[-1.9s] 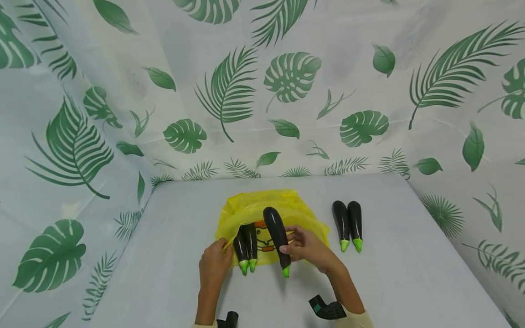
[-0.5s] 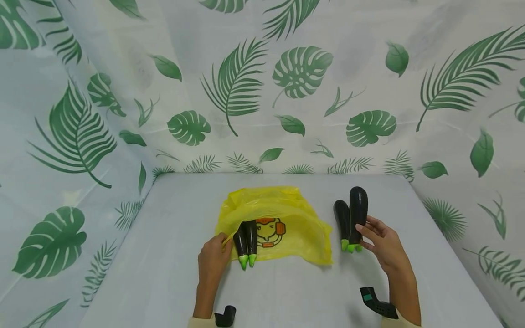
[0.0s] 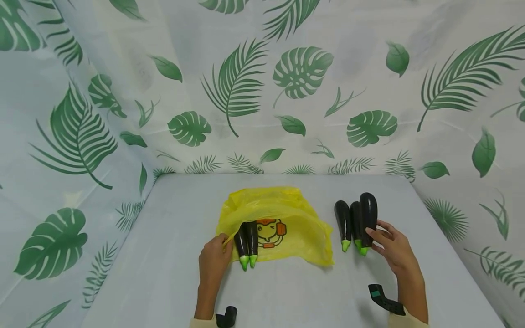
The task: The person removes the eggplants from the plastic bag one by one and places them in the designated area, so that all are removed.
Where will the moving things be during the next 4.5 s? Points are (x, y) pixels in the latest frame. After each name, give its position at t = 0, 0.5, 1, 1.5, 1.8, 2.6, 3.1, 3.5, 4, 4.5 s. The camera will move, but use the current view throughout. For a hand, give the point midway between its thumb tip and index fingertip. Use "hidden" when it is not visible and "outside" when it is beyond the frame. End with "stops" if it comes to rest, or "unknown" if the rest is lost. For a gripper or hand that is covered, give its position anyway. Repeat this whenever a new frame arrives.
dark purple eggplant: (367, 220) (378, 224) (376, 227) (372, 227) stops
right hand: (378, 225) (388, 228) (387, 230) (384, 229) (384, 228) (385, 229) (384, 228) (384, 230) (388, 230) (390, 223)

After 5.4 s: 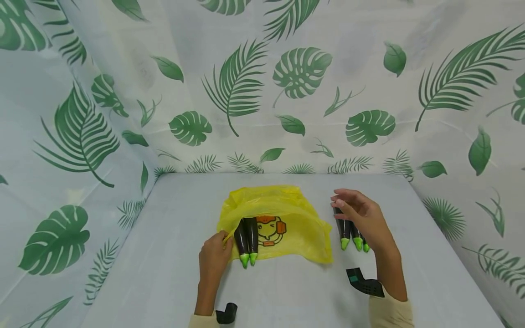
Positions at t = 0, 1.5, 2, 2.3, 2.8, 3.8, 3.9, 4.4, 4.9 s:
right hand: (344, 198) (274, 235) (269, 234) (264, 238) (264, 239) (263, 240) (263, 239) (263, 239) (267, 237)

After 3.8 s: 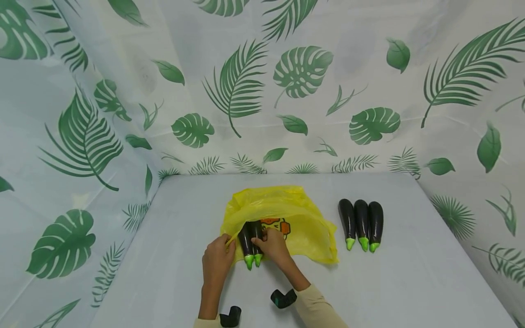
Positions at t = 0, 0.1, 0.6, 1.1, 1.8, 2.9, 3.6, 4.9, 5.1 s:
dark purple eggplant: (257, 239) (257, 239) (257, 238) (262, 238) (265, 241) (268, 251) (269, 251) (309, 216) (322, 211)
right hand: (267, 241) (267, 240) (267, 240) (270, 238) (275, 236) (279, 249) (279, 251) (321, 216) (334, 211)

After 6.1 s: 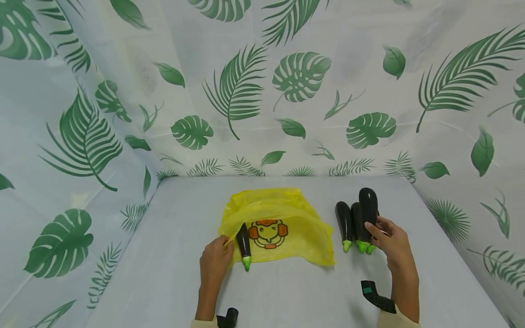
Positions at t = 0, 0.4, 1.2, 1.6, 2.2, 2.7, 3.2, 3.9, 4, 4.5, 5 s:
dark purple eggplant: (369, 217) (388, 222) (390, 229) (388, 231) stops
right hand: (378, 218) (397, 224) (401, 232) (400, 233) (398, 232) (397, 232) (397, 232) (397, 233) (397, 233) (398, 232) (405, 228)

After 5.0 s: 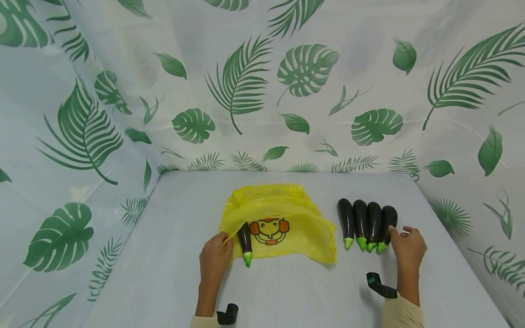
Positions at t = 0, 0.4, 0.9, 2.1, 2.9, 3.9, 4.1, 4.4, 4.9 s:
right hand: (407, 227) (398, 218) (365, 204) (284, 241) (276, 233) (265, 233) (263, 233) (260, 234) (258, 240)

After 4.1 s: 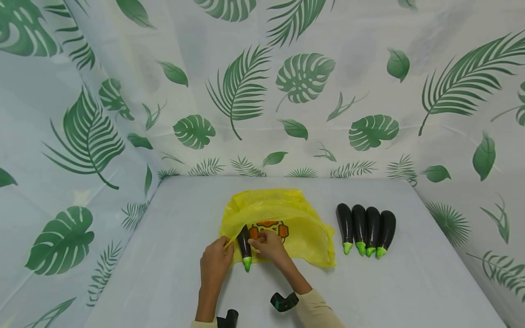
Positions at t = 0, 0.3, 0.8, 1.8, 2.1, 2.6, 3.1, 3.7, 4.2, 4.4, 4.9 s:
dark purple eggplant: (244, 244) (244, 244) (244, 244) (244, 244) (244, 244) (247, 245) (251, 247) (255, 251) (259, 257) (260, 257) (273, 245)
right hand: (262, 237) (260, 238) (257, 244) (252, 245) (253, 245) (257, 243) (261, 243) (266, 250) (270, 257) (272, 258) (287, 246)

